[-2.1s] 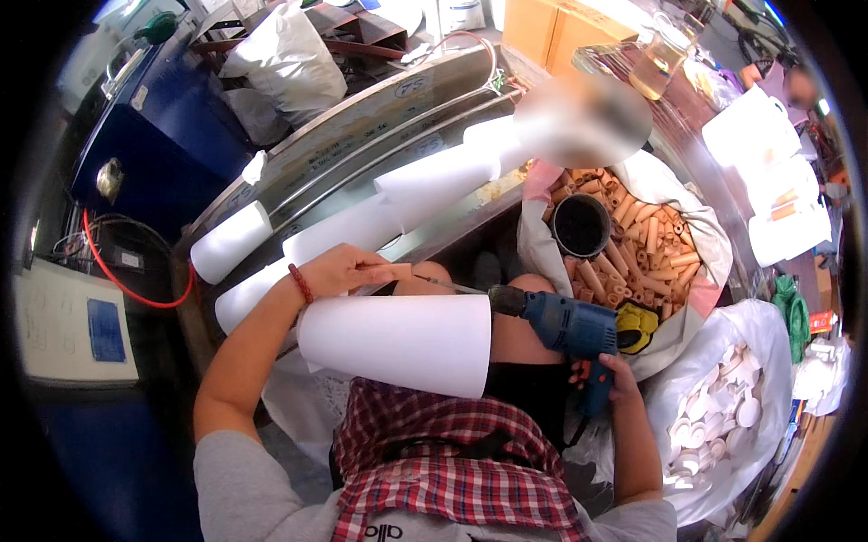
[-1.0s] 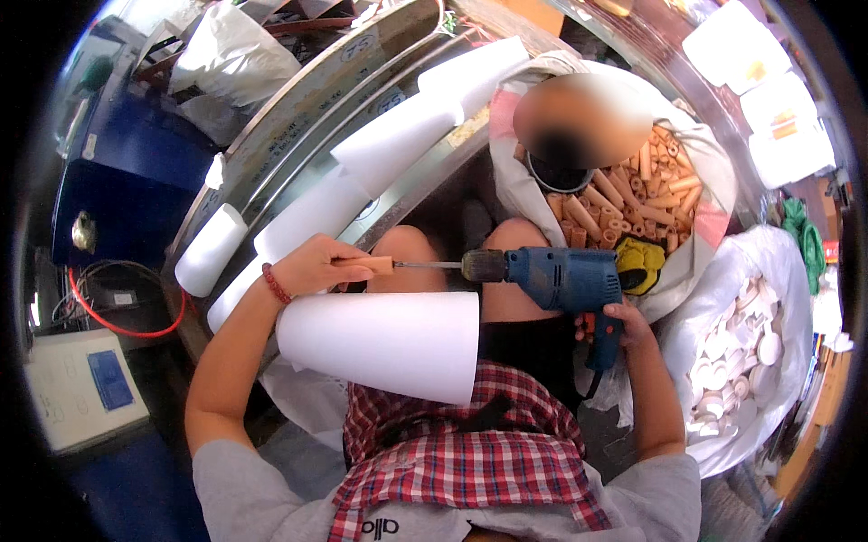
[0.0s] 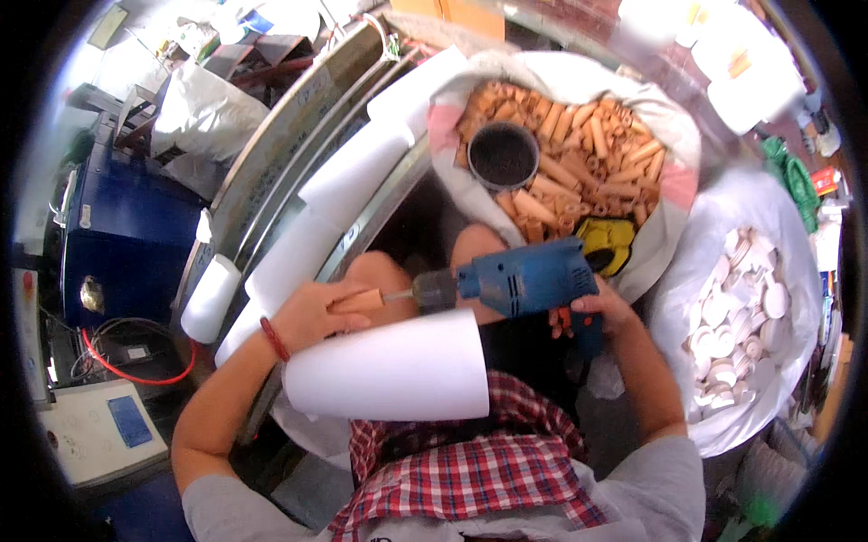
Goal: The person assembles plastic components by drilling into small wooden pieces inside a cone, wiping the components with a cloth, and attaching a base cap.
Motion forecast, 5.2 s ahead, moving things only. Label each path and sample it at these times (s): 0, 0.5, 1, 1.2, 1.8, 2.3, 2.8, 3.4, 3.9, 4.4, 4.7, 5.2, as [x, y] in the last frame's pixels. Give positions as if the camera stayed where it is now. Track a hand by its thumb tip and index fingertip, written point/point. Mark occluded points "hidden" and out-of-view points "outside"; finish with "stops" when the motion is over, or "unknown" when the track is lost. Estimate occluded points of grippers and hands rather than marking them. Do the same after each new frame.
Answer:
blue electric drill: [532, 278] [593, 114] [587, 113] stops
white plastic jug with wooden handle: [389, 367] [403, 411] [404, 357] [397, 362] [582, 76] [756, 110] [748, 75] hidden hidden hidden hidden hidden
white plastic jug: hidden hidden hidden hidden hidden hidden hidden [341, 465] [316, 450] [317, 478] [297, 427] [336, 424]
left hand: [367, 323]/[366, 287] [384, 412]/[352, 403] [391, 408]/[369, 370] [362, 382]/[326, 326] [219, 357]/[226, 345] [240, 391]/[236, 401] [271, 446]/[265, 458] [375, 436]/[361, 421] [336, 449]/[327, 449] [309, 521]/[320, 507] [252, 453]/[274, 432] [307, 421]/[328, 408]
right hand: [578, 307]/[556, 296] [624, 146]/[602, 150] [602, 155]/[607, 167] [434, 282]/[434, 247] [637, 61]/[641, 86] [767, 108]/[769, 123] [729, 105]/[723, 103] [618, 105]/[615, 100] [551, 220]/[537, 201] [404, 372]/[384, 355] [330, 467]/[291, 459] [353, 453]/[306, 443]

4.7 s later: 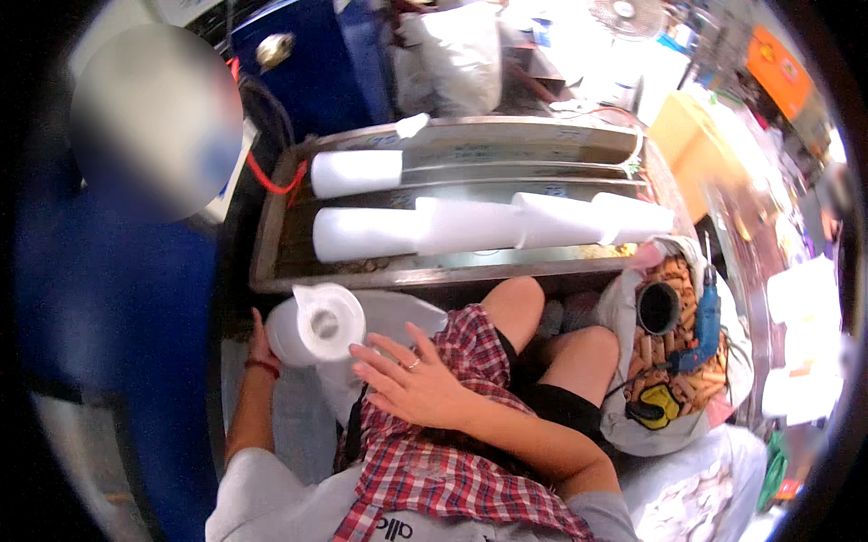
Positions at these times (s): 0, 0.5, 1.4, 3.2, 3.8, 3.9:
white plastic jug: [309, 329] [363, 362] [362, 370] [310, 184] [445, 132] [456, 135]
yellow and black cloth: [654, 406] [654, 406] [654, 406] [654, 406] [669, 403] [680, 410]
left hand: [251, 307]/[284, 312] [322, 333]/[344, 341] [326, 341]/[348, 348] [325, 205]/[319, 177] [401, 104]/[389, 126] [412, 108]/[404, 129]
right hand: [374, 396]/[359, 362] [384, 399]/[365, 359] [382, 394]/[356, 363] [540, 319]/[548, 302] [669, 411]/[676, 406] [682, 421]/[684, 417]

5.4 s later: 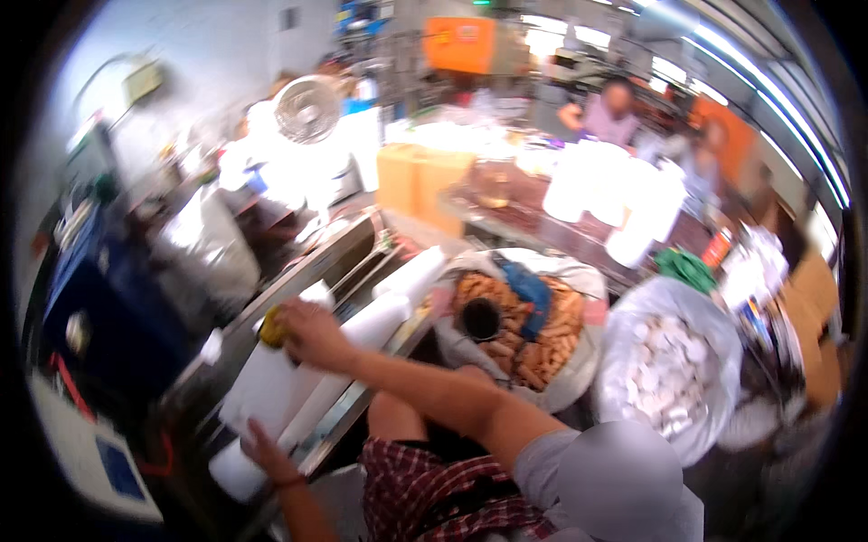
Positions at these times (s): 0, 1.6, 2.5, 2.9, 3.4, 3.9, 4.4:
white plastic jug: [264, 386] [413, 454] [418, 453] [418, 459] [425, 462] [429, 459] [439, 438]
yellow and black cloth: [277, 327] [541, 365] stops
short wooden handle: hidden hidden [483, 352] [379, 438] [375, 448] [387, 440] [396, 416]
left hand: [247, 420]/[245, 423] [359, 471]/[316, 441] [384, 464]/[346, 440] [393, 466]/[349, 438] [407, 472]/[357, 445] [382, 463]/[369, 441] [386, 432]/[374, 415]
right hand: [288, 341]/[278, 321] [551, 337]/[556, 334] [498, 363]/[485, 349] [403, 443]/[393, 426] [390, 458]/[382, 443] [431, 439]/[419, 412] [641, 388]/[651, 380]

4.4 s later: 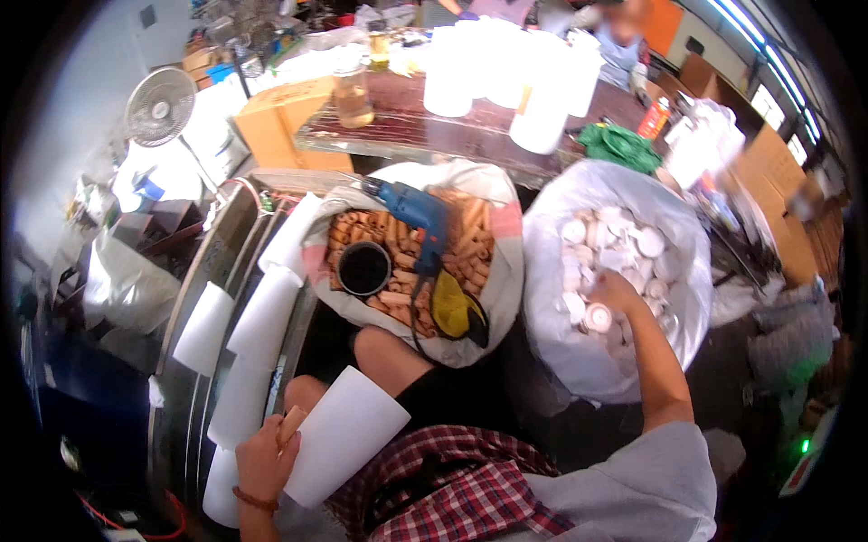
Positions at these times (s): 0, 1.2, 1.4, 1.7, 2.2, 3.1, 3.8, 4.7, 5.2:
blue electric drill: [418, 211] [418, 211] [418, 211] [418, 211] [418, 211] [418, 211] [412, 207] [440, 218] [421, 314]
white plastic jug: [342, 436] [185, 427] [188, 429] [193, 426] [182, 433] [292, 434] [367, 434] stops
short wooden handle: [290, 425] [232, 460] [233, 463] [235, 464] [228, 469] hidden [329, 412] stops
round white plastic cap: hidden [206, 404] [211, 402] [224, 386] [217, 399] hidden hidden hidden hidden
left hand: [295, 439]/[278, 424] [231, 439]/[233, 446] [232, 443]/[229, 437] [234, 443]/[231, 437] [227, 446]/[231, 453] [267, 452]/[275, 440] [338, 314]/[339, 305] [348, 271]/[346, 268] [295, 358]/[298, 354]
right hand: [590, 294]/[601, 282] [231, 424]/[192, 378] [229, 421]/[202, 376] [214, 385]/[229, 359] [242, 413]/[224, 397] [382, 315]/[380, 322] [431, 215]/[426, 223] [469, 234]/[459, 239] [458, 310]/[449, 314]

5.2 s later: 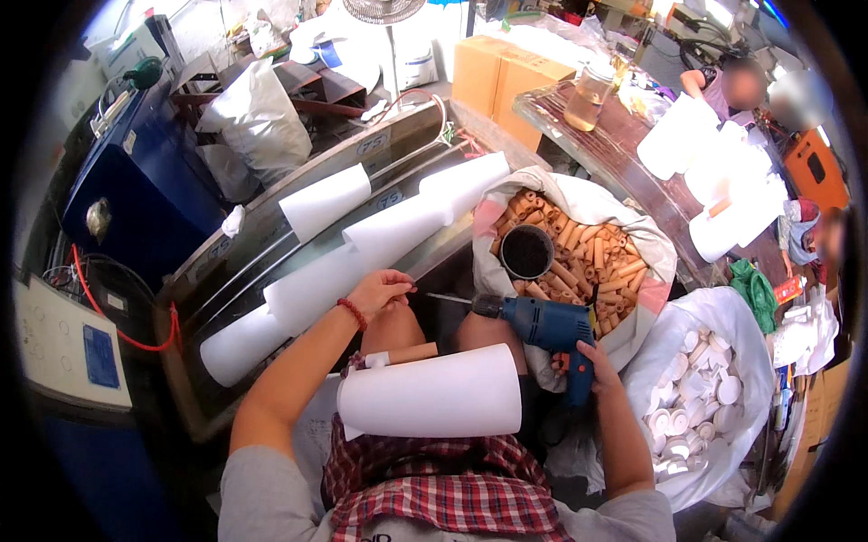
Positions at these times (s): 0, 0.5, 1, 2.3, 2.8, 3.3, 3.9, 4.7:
blue electric drill: [549, 325] [551, 325] [552, 326] [551, 338] [548, 338] [543, 341] [540, 342] [601, 215]
white plastic jug: [431, 393] [431, 393] [431, 393] [391, 391] [403, 396] [428, 399] [435, 402] [433, 439]
short wooden handle: [412, 354] [412, 354] [412, 354] [377, 336] [391, 337] [413, 346] [412, 346] [400, 406]
small black screw: [418, 291] [421, 295] [420, 296] [407, 340] hidden hidden hidden hidden
left hand: [408, 285]/[411, 283] [414, 292]/[416, 278] [418, 296]/[419, 283] [379, 339]/[377, 341] [390, 344]/[390, 340] [415, 354]/[409, 349] [417, 362]/[410, 345] [423, 422]/[386, 416]
right hand: [578, 342]/[564, 340] [581, 342]/[566, 342] [582, 342]/[565, 342] [588, 347]/[568, 350] [587, 347]/[566, 348] [581, 345]/[562, 351] [578, 350]/[559, 353] [615, 229]/[594, 231]

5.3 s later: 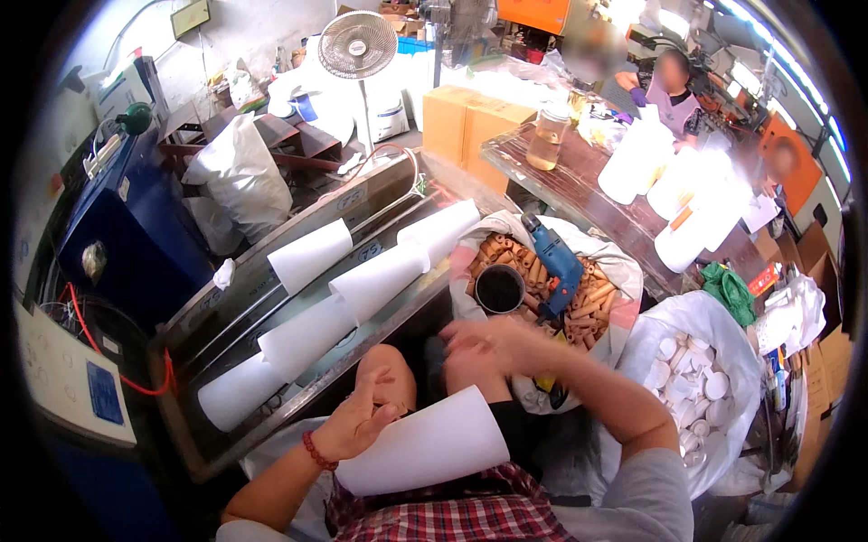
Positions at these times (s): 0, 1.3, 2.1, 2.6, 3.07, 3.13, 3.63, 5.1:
white plastic jug: [423, 444] [688, 235] stops
short wooden handle: [387, 413] [693, 246] [684, 233] stops
left hand: [392, 411]/[381, 370] [380, 388]/[379, 397] [430, 384]/[432, 391] [440, 395]/[438, 399] [444, 404]/[436, 402] [444, 404]/[436, 402] [443, 405]/[435, 404] [458, 404]/[448, 398]
right hand: [468, 361]/[458, 339] [678, 246]/[674, 256] [622, 321]/[633, 302] [617, 317]/[625, 306] stops

